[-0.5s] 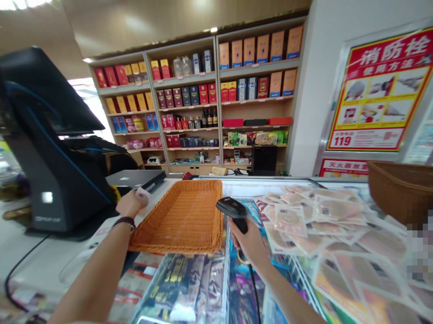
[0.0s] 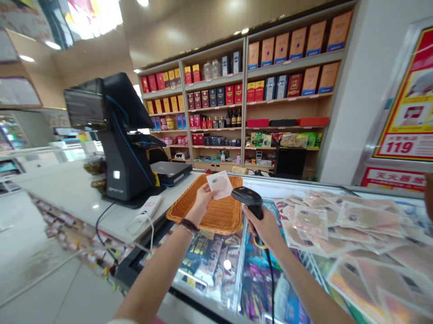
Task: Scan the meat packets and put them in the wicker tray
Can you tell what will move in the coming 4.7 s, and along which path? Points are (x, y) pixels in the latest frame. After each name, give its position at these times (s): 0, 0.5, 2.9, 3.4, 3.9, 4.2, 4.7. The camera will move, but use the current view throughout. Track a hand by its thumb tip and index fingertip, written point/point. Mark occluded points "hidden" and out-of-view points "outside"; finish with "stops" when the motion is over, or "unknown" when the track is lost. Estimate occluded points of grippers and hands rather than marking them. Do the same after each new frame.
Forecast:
black handheld barcode scanner: (250, 200) hidden (409, 276) (391, 256) (286, 227) (290, 224) (282, 214)
left hand: (222, 190)/(216, 183) (227, 200)/(220, 192) (324, 217)/(321, 223) (373, 264)/(339, 216) (308, 242)/(290, 241) (313, 238)/(294, 235) (302, 226)/(285, 227)

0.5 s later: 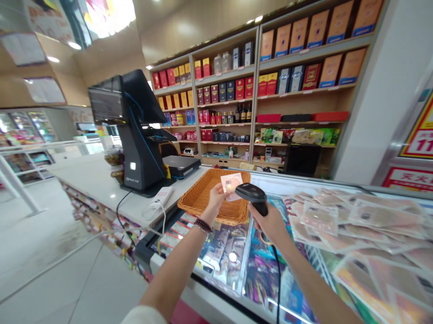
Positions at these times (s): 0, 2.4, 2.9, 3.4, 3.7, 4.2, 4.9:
black handheld barcode scanner: hidden (422, 274) (403, 253) (293, 219) (297, 216) (289, 206) (270, 192)
left hand: (235, 193)/(228, 185) (333, 212)/(329, 216) (381, 258)/(349, 211) (315, 234)/(296, 233) (319, 230)/(300, 227) (309, 218)/(291, 219) (287, 201)/(275, 200)

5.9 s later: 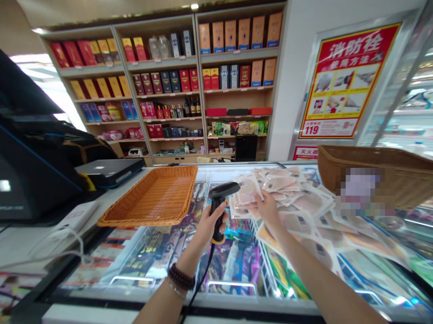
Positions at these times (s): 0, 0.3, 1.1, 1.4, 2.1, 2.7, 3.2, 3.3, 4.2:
black handheld barcode scanner: (220, 197) (220, 198) (218, 198) (207, 196) (123, 197) (131, 205) (197, 187) (205, 189) (218, 195)
small clear meat packet: (248, 190) (248, 192) (248, 190) (246, 187) (180, 184) (165, 192) stops
left hand: (228, 202)/(224, 210) (229, 202)/(223, 210) (227, 202)/(223, 210) (216, 199)/(212, 207) (136, 196)/(134, 209) (142, 204)/(140, 218) (207, 190)/(202, 198) (217, 191)/(211, 199) (227, 201)/(223, 208)
right hand: (252, 189)/(251, 192) (253, 190)/(251, 193) (254, 189)/(252, 191) (251, 189)/(250, 190) (187, 183)/(186, 181) (203, 187)/(201, 179) (248, 191)/(251, 186) (244, 197)/(250, 189) (253, 190)/(254, 193)

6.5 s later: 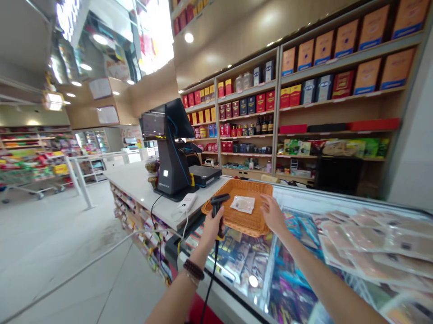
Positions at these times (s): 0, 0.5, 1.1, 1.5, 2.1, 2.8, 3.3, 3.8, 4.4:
black handheld barcode scanner: (217, 204) (281, 210) (309, 226) (311, 228) (323, 234) (330, 241) (284, 209) (213, 201) (221, 204)
small clear meat packet: hidden hidden hidden (376, 234) (371, 232) (365, 230) (336, 215) (249, 200) (244, 204)
left hand: (227, 204)/(221, 216) (296, 216)/(284, 222) (328, 235)/(311, 243) (329, 238)/(313, 245) (341, 246)/(323, 253) (348, 254)/(329, 257) (296, 214)/(285, 222) (221, 204)/(216, 215) (229, 207)/(224, 220)
right hand: (262, 208)/(258, 197) (367, 237)/(357, 225) (398, 253)/(402, 248) (400, 250)/(388, 235) unknown

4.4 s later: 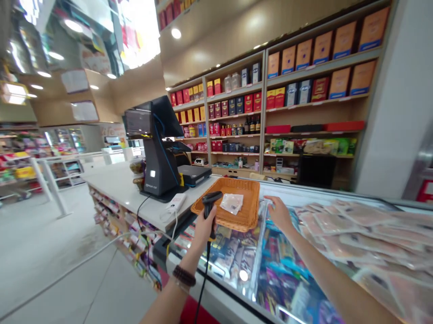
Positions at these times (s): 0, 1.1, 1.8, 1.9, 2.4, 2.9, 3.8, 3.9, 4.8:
black handheld barcode scanner: (210, 202) (288, 216) (292, 218) (291, 218) (289, 217) (296, 218) (302, 220) (300, 217) (202, 198)
small clear meat packet: hidden hidden (322, 228) (321, 227) (331, 229) (343, 224) (342, 224) (339, 225) (228, 200)
left hand: (218, 204)/(213, 218) (304, 223)/(290, 233) (306, 226)/(294, 235) (304, 225)/(292, 235) (304, 225)/(291, 234) (312, 228)/(298, 235) (316, 230)/(302, 237) (312, 227)/(300, 234) (211, 200)/(206, 211)
right hand: (269, 205)/(262, 198) (328, 226)/(345, 223) (320, 236)/(327, 230) (322, 236)/(323, 226) (352, 232)/(341, 225) (354, 225)/(360, 222) (345, 222)/(351, 226) (344, 222)/(352, 226) (235, 196)/(237, 193)

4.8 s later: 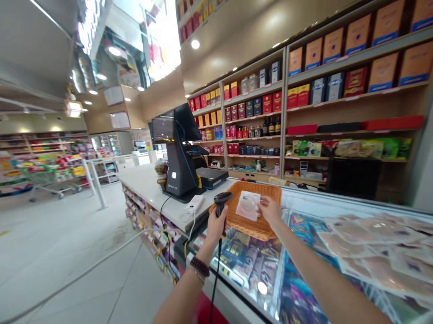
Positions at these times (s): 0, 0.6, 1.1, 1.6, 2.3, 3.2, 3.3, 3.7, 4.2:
black handheld barcode scanner: (221, 202) (241, 204) (321, 214) (329, 226) (350, 237) (356, 242) (348, 235) (262, 193) (215, 201)
small clear meat packet: hidden hidden outside outside (396, 235) (390, 231) (399, 233) (324, 200) (248, 203)
left hand: (229, 204)/(225, 215) (253, 209)/(245, 220) (342, 223)/(324, 231) (349, 237)/(332, 247) (373, 252)/(353, 257) (380, 259)/(357, 263) (368, 247)/(346, 253) (274, 198)/(264, 208) (223, 203)/(218, 213)
right hand: (255, 201)/(256, 198) (305, 214)/(301, 206) outside outside (405, 249)/(399, 254) (412, 253)/(400, 252) (415, 250)/(403, 248) (335, 210)/(329, 210) (262, 209)/(256, 203)

